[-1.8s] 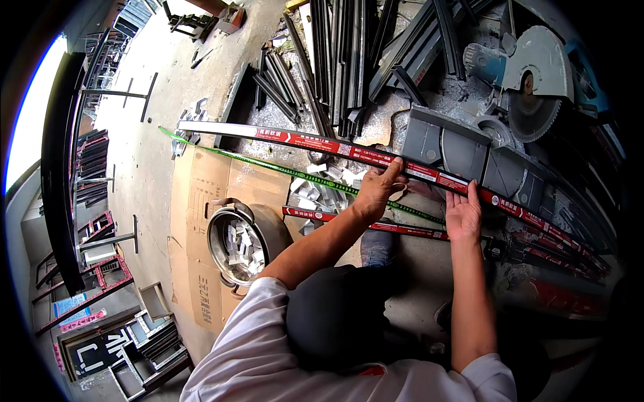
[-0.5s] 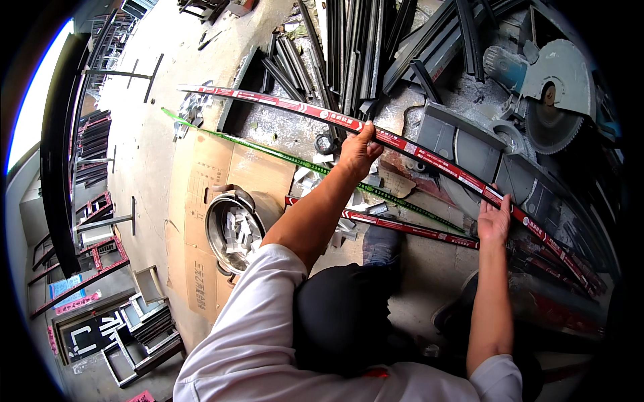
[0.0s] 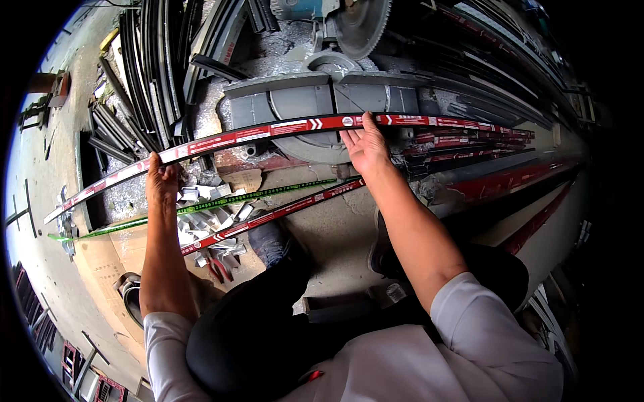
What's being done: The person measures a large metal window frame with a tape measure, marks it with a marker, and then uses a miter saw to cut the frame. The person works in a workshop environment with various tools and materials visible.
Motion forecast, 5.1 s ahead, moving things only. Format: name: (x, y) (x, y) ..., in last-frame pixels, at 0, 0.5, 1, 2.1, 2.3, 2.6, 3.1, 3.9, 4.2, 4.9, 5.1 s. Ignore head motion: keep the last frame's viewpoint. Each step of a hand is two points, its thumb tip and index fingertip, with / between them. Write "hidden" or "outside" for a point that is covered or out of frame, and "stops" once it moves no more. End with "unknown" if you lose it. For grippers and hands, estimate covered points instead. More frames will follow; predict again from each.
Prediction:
long metal profile with red film: (267, 131) (264, 136) (246, 142) (230, 137) stops
tape measure with green blade: (236, 198) (236, 198) (236, 198) (251, 205) (235, 209) (221, 214) (219, 206) (205, 175) (202, 174) (205, 176) (207, 181)
left hand: (151, 154)/(156, 161) (150, 161)/(157, 162) (162, 158)/(168, 157) (164, 193)/(170, 197) (166, 210)/(170, 215) (149, 221)/(161, 216) (135, 216)/(141, 210) (120, 205)/(124, 190) (116, 204)/(120, 191) (120, 204)/(127, 193) (123, 206)/(131, 195)
right hand: (365, 109)/(354, 113) (344, 116)/(340, 123) (282, 142)/(281, 152) (399, 200)/(392, 175) (421, 210)/(411, 182) (439, 214)/(423, 189) (464, 189)/(451, 174) (492, 151)/(481, 131) stops

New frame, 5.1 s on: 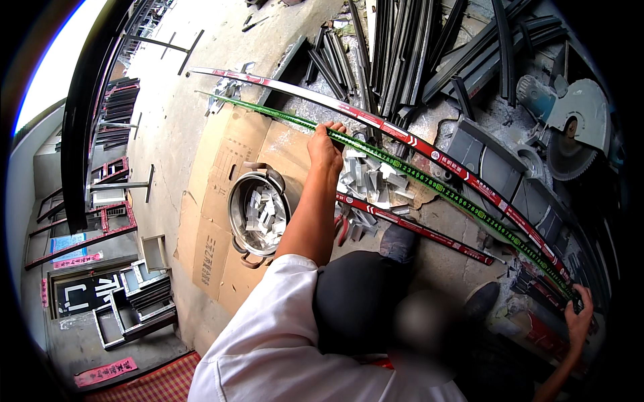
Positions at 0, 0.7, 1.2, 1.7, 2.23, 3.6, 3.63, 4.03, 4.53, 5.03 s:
tape measure with green blade: (401, 166) (399, 153) (399, 148) (399, 146) (402, 147) (462, 183) (462, 184) (467, 185) stops
left hand: (317, 121)/(329, 120) (320, 107)/(333, 106) (328, 106)/(338, 105) (328, 106)/(338, 105) (329, 108)/(339, 106) (420, 161)/(431, 135) (422, 163)/(436, 138) (423, 162)/(438, 145) (423, 157)/(433, 143) (424, 157)/(432, 144)
right hand: (573, 307)/(577, 287) (561, 302)/(563, 287) (558, 295)/(559, 281) (551, 282)/(553, 268) (550, 277)/(552, 264) (535, 255)/(539, 245) (535, 255)/(538, 244) (533, 255)/(537, 244) (533, 249)/(539, 243) (531, 243)/(537, 242)

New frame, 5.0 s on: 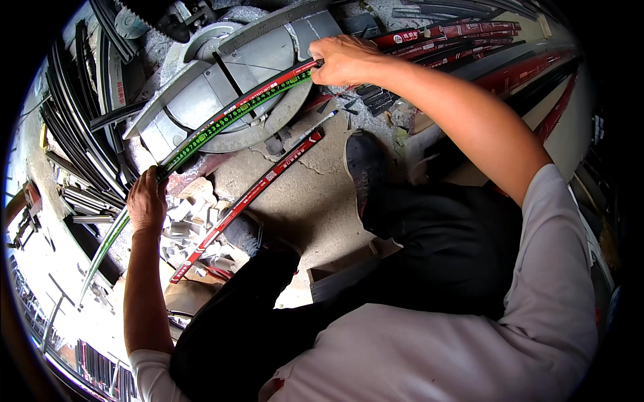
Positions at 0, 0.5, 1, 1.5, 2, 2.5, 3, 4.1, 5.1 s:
tape measure with green blade: (191, 148) (190, 149) (191, 150) (189, 149) (183, 156) (185, 153) (182, 155) (181, 156) (187, 152)
left hand: (164, 179)/(153, 166) (164, 179)/(154, 165) (164, 179)/(154, 166) (162, 181)/(152, 167) (155, 186)/(145, 175) (156, 186)/(146, 174) (155, 186)/(146, 174) (162, 186)/(146, 169) (303, 129)/(279, 82)
right hand: (317, 74)/(327, 60) (316, 70)/(324, 61) (315, 70)/(323, 57) (313, 71)/(321, 59) (298, 76)/(308, 64) (302, 77)/(311, 66) (309, 76)/(310, 67) (310, 73)/(310, 67) (305, 73)/(309, 67)

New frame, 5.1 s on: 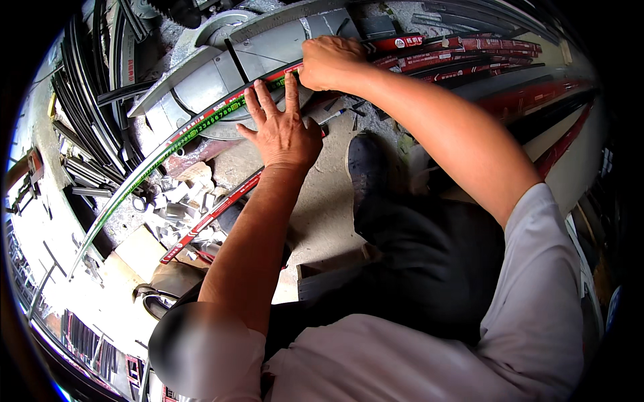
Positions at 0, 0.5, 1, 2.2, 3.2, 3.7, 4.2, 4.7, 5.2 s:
white marker with blue end: (333, 117) (333, 117) (333, 117) (327, 119) (335, 97) (335, 93) (342, 28) (316, 42) (315, 44)
right hand: (314, 69)/(320, 63) (301, 71)/(313, 50) (316, 42)/(335, 32) (340, 106)/(344, 115) (329, 101)/(325, 105) (330, 92)/(329, 95) (325, 33)/(325, 32) (301, 54)/(305, 49) (299, 55)/(303, 50)

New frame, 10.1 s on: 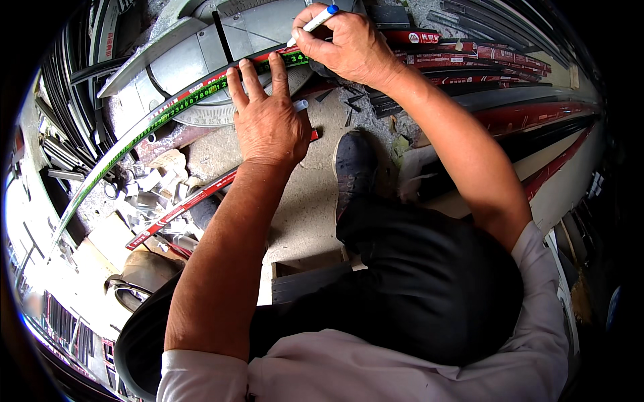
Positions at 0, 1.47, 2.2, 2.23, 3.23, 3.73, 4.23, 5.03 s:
tape measure with green blade: (159, 121) (159, 120) (162, 116) (161, 115) (156, 121) (155, 123) (149, 131) (161, 203)
white marker with blue end: (314, 24) (333, 89) (327, 104) stops
left hand: (297, 105)/(274, 55) (300, 96)/(272, 54) (293, 109)/(273, 54) (293, 109)/(273, 54) (293, 107)/(271, 55) (285, 106)/(262, 57) (271, 102)/(247, 61) (144, 213)/(142, 217)
right hand: (298, 34)/(303, 29) (310, 92)/(313, 102) (335, 98)/(343, 102) (337, 94)/(351, 90) (306, 55)/(316, 32) (303, 55)/(313, 35) (302, 58)/(313, 37) (313, 145)/(326, 119)

